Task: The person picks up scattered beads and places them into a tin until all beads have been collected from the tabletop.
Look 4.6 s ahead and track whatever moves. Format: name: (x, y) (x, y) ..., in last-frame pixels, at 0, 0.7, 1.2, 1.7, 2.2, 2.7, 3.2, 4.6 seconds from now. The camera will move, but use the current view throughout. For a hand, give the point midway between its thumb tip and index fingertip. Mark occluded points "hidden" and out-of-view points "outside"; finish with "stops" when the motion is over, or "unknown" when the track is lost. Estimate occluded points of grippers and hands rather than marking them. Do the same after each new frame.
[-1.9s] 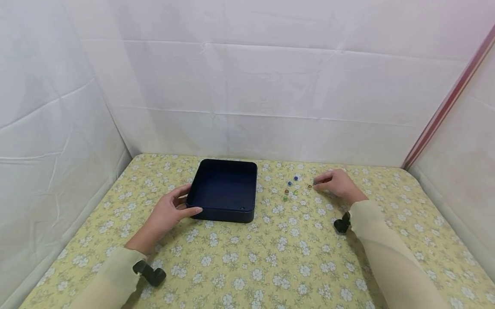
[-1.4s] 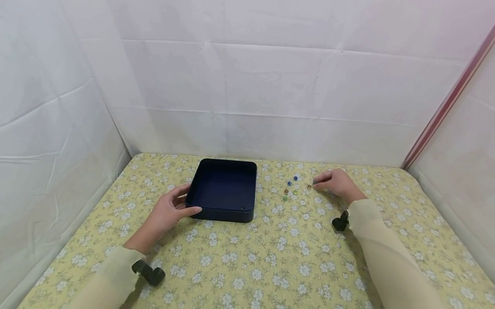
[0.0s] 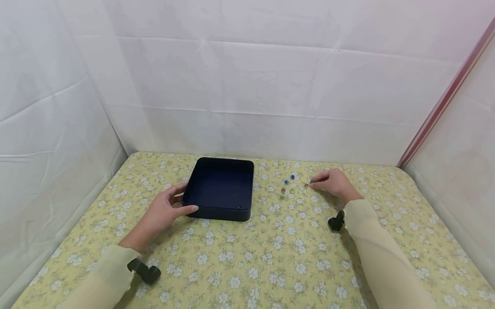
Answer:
clear glass bead: (312, 181) (311, 181) (309, 180) (300, 181) (291, 181) (282, 181) (274, 182) (250, 177)
right hand: (302, 182) (302, 182) (300, 181) (290, 181) (282, 181) (274, 182) (266, 182) (244, 178)

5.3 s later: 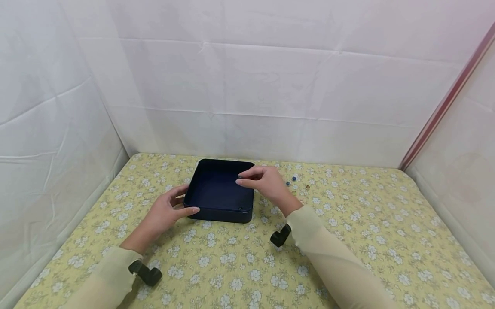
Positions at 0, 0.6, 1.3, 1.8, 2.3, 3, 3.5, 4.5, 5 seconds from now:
clear glass bead: (239, 177) (230, 175) (224, 173) (218, 173) (214, 174) (214, 178) (213, 180) (215, 184) (216, 187)
right hand: (235, 178) (226, 176) (219, 174) (214, 175) (210, 176) (210, 180) (209, 183) (211, 187) (213, 188)

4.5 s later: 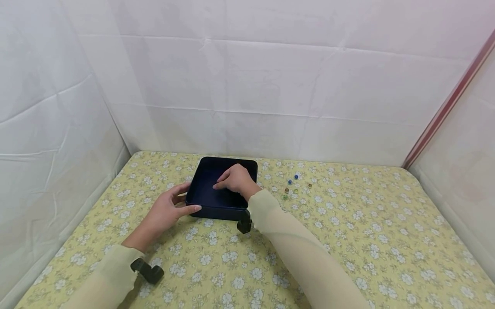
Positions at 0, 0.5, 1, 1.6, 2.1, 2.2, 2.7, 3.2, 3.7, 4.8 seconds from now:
clear glass bead: (217, 183) (218, 185) (217, 197) hidden hidden hidden hidden hidden hidden hidden
right hand: (213, 185) (214, 186) (217, 179) (235, 173) (254, 171) (258, 170) (276, 171) (286, 172) (295, 177) (300, 185)

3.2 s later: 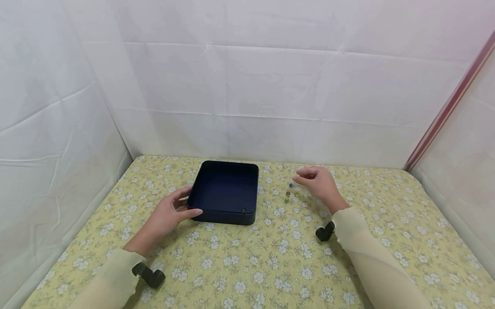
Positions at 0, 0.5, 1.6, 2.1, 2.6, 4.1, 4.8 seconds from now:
amber glass bead: hidden hidden (311, 187) (311, 188) (309, 189) (289, 189) (277, 186)
right hand: (288, 175) (296, 180) (301, 188) (301, 189) (300, 190) (280, 190) (269, 187)

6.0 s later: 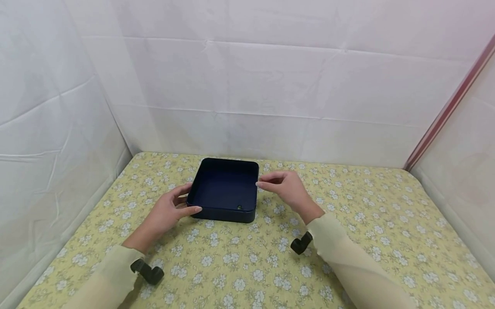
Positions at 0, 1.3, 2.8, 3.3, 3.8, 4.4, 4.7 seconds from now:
amber glass bead: (260, 179) (243, 174) (227, 171) (220, 171) (217, 173) stops
right hand: (253, 181) (238, 176) (222, 174) (216, 174) (213, 176) stops

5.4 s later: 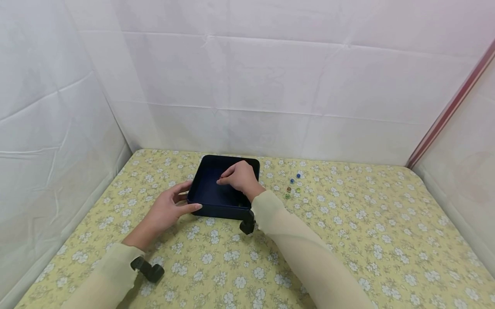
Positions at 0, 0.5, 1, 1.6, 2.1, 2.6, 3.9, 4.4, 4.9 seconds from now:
amber glass bead: (220, 179) (221, 182) (221, 183) (221, 196) (221, 196) hidden hidden hidden hidden
right hand: (216, 181) (217, 183) (217, 185) (217, 180) (222, 177) (236, 173) (278, 173) (286, 181) (289, 185)

